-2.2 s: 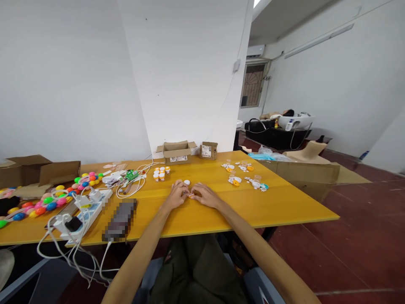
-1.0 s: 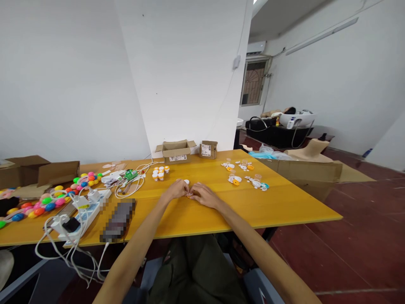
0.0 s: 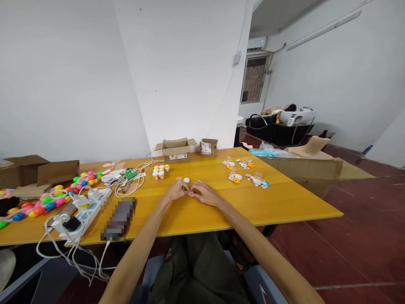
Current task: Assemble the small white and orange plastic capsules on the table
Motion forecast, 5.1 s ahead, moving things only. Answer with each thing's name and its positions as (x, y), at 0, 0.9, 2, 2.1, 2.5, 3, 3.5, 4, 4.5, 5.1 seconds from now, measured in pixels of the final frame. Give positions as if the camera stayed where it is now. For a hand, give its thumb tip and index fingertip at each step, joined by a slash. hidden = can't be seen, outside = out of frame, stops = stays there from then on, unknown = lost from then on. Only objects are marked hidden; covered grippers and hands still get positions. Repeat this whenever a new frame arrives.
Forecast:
right hand: (188, 196)/(189, 196) (190, 196)/(191, 195) (193, 193)/(192, 195) (193, 193)/(192, 196) (194, 193)/(193, 196) (194, 192)/(193, 195) (194, 192)/(193, 195) (201, 187)/(199, 190) stops

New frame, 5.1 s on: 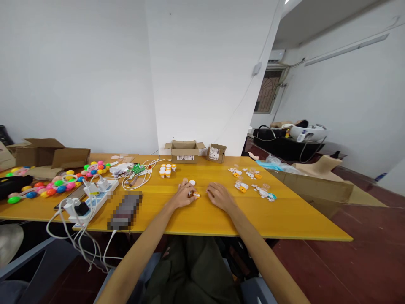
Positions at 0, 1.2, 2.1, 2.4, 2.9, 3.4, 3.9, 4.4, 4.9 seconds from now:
right hand: (206, 191)/(204, 193) (198, 193)/(196, 198) (201, 196)/(194, 197) (201, 195)/(195, 197) stops

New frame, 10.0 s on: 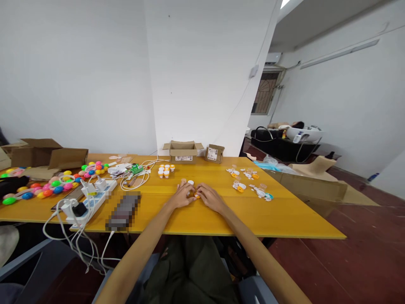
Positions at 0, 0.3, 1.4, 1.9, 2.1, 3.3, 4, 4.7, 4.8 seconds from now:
left hand: (196, 199)/(196, 195) (196, 199)/(197, 195) (196, 198)/(196, 195) (195, 198)/(197, 194) (196, 198)/(197, 195) (179, 184)/(182, 182) (179, 185)/(182, 184) (180, 185)/(183, 184) (182, 186)/(186, 185)
right hand: (196, 193)/(196, 197) (196, 193)/(195, 197) (196, 193)/(194, 197) (196, 191)/(195, 195) (197, 192)/(195, 195) (193, 199)/(193, 194) (195, 190)/(194, 188) (188, 184)/(188, 184) (192, 182)/(193, 184)

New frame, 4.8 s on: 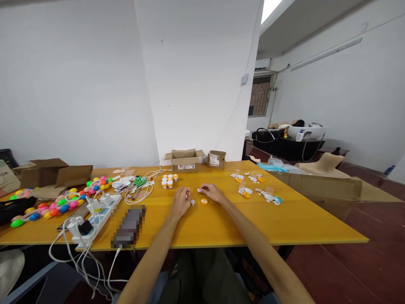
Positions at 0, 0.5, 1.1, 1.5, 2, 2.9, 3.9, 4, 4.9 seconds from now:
white round capsule cap: (199, 190) (208, 194) (204, 198) stops
left hand: (187, 196)/(191, 194) (201, 203)/(202, 197) (204, 204)/(203, 196) (204, 204)/(203, 197) (204, 204)/(204, 197) (204, 203)/(203, 198) (203, 204)/(203, 198) (202, 204)/(203, 198) (184, 193)/(185, 185)
right hand: (197, 191)/(198, 193) (207, 191)/(207, 196) (203, 198)/(204, 200) (203, 201)/(203, 199) (202, 202)/(202, 199) (201, 202)/(201, 200) (201, 202)/(200, 198) (201, 202)/(200, 198) (200, 207)/(199, 198)

